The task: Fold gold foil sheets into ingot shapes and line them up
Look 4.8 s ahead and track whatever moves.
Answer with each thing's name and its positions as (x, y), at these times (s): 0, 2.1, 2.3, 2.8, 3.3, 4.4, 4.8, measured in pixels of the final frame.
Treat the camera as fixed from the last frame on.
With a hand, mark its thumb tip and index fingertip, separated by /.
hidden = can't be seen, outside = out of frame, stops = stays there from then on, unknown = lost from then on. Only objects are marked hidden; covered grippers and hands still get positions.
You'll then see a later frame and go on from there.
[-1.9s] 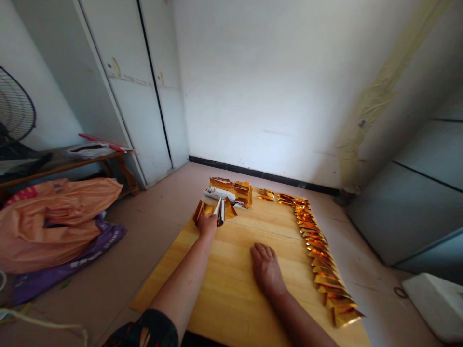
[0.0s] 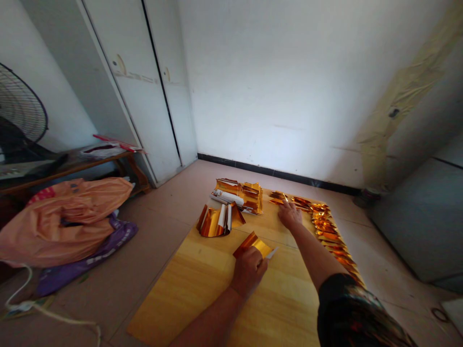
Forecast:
gold foil sheet with white backing: (255, 247) (254, 245) (254, 246) (244, 243) (256, 239) (258, 237) (259, 236)
folded gold foil ingot: (278, 197) (277, 198) (279, 199) (272, 235) (275, 247) (277, 252) (280, 255)
left hand: (263, 257)/(259, 268) (262, 257)/(260, 269) (263, 257)/(260, 269) (257, 253)/(263, 246) (269, 255)/(272, 243) (266, 247)/(271, 245) (269, 246)/(275, 247)
right hand: (282, 212)/(278, 209) (279, 204)/(276, 202) (280, 203)/(276, 200) (281, 236)/(277, 231) (282, 246)/(279, 240) (279, 249)/(277, 244) (285, 257)/(282, 246)

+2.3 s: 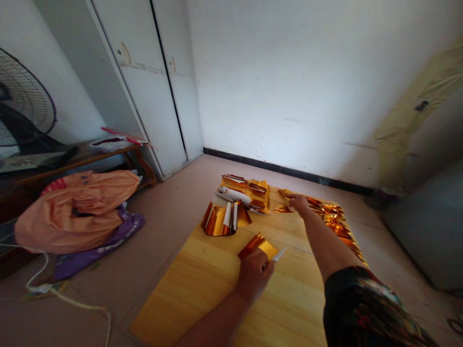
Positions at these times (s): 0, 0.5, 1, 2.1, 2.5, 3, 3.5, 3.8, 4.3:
gold foil sheet with white backing: (260, 248) (251, 244) (263, 241) (266, 239) stops
folded gold foil ingot: (287, 198) (280, 237) (283, 249) (286, 256) (289, 259) (294, 264) (294, 269) (296, 271) (290, 271)
left hand: (270, 259)/(267, 272) (263, 255)/(271, 248) (276, 257)/(280, 245) (273, 249)/(279, 247) (277, 248)/(283, 250) (276, 263)/(292, 255) (281, 267)/(290, 254) (281, 270)/(290, 258) (282, 265)/(287, 264)
right hand: (288, 201)/(284, 198) (290, 237)/(285, 232) (290, 248)/(287, 242) (288, 252)/(286, 246) (295, 263)/(291, 250) (303, 261)/(294, 258) (301, 278)/(298, 254) (304, 273)/(301, 260) (297, 275)/(297, 267)

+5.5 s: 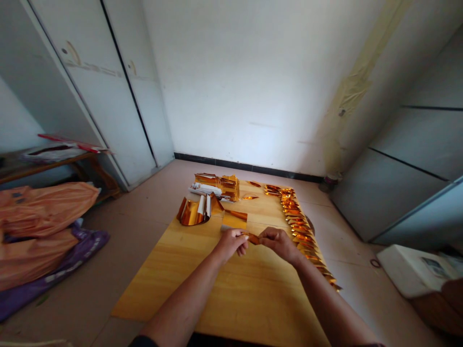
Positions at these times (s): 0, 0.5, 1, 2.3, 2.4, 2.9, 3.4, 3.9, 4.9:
left hand: (250, 237)/(249, 240) (254, 240)/(249, 238) (254, 243)/(249, 239) (249, 243)/(250, 229) (249, 243)/(250, 228) (249, 239)/(245, 223) (247, 238)/(246, 228) (246, 249)/(251, 246) (249, 247)/(252, 250)
right hand: (260, 240)/(259, 243) (258, 244)/(256, 246) (258, 240)/(258, 245) (260, 233)/(257, 237) (258, 235)/(256, 234) (260, 234)/(260, 231) (270, 233)/(267, 233) (265, 248)/(255, 243) (262, 247)/(255, 244)

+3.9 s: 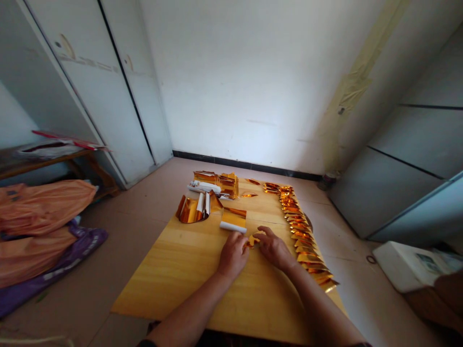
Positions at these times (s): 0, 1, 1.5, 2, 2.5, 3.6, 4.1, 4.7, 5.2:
folded gold foil ingot: (252, 240) (254, 239) (255, 233) (250, 234) (251, 233) (246, 232) (247, 232) (247, 231) (253, 226)
left hand: (245, 246)/(250, 244) (249, 245)/(251, 247) (254, 248)/(256, 250) (251, 240)/(253, 243) (256, 241)/(254, 247) (253, 236)/(256, 245) (251, 234)/(253, 243) (248, 231)/(251, 238) (255, 225)/(257, 232)
right hand: (264, 245)/(254, 240) (261, 245)/(254, 241) (259, 239)/(256, 236) (256, 237)/(252, 233) (258, 234)/(253, 228) (256, 234)/(253, 235) (255, 234)/(253, 234) (260, 236)/(260, 235) (267, 227)/(265, 228)

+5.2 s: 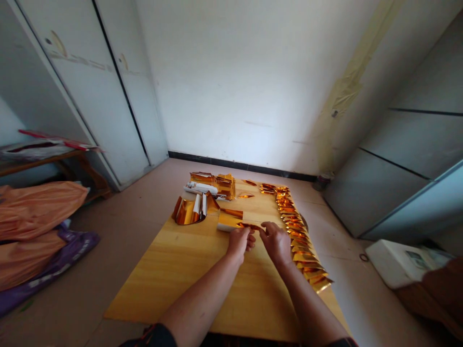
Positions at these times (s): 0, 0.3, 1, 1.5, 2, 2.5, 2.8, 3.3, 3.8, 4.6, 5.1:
folded gold foil ingot: (250, 227) (254, 221) (268, 195) (268, 194) (266, 195) (266, 194) (267, 194) (267, 194) (267, 194) hidden hidden
folded gold foil ingot: (245, 196) (245, 196) (245, 196) (245, 196) (245, 196) (245, 196) (245, 196) (245, 196) (246, 195) (264, 198) (266, 198)
left hand: (251, 225)/(254, 232) (256, 221)/(258, 228) (259, 249)/(263, 248) stops
right hand: (263, 227)/(261, 228) (267, 219)/(266, 225) (274, 198)/(274, 200) (274, 196)/(274, 197) (270, 197)/(271, 198) (263, 199)/(264, 202) (266, 198)/(266, 201) (265, 199)/(266, 202) (254, 197)/(253, 199) (268, 200)/(267, 203) (270, 199)/(269, 201)

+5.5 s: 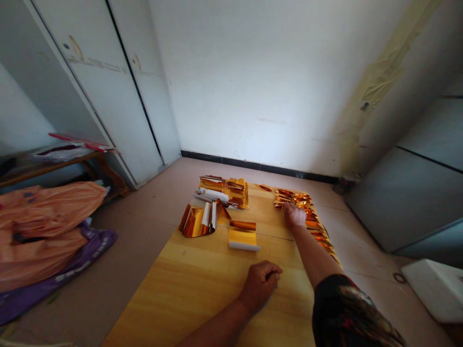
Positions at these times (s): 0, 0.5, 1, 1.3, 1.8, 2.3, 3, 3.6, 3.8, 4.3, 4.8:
gold foil sheet with white backing: (243, 235) (243, 235) (243, 235) (243, 235) (243, 235) (242, 235) (244, 237) (245, 238) (244, 237) (245, 241) (253, 246)
left hand: (276, 277)/(283, 276) (276, 277)/(283, 275) (276, 276)/(284, 276) (276, 276)/(283, 275) (276, 276)/(283, 275) (247, 256)/(256, 248) (240, 257)/(246, 242) (238, 258)/(246, 243) (238, 257)/(246, 242) (240, 254)/(246, 254) (246, 267)/(252, 268)
right hand: (286, 208)/(285, 209) (286, 207)/(285, 207) (279, 218)/(280, 217) (283, 215)/(280, 214) (282, 213)/(279, 212) (272, 225)/(270, 225) (268, 196)/(267, 199) (269, 196)/(268, 198) (264, 197)/(264, 198) (266, 241)/(259, 233) (265, 270)/(256, 263)

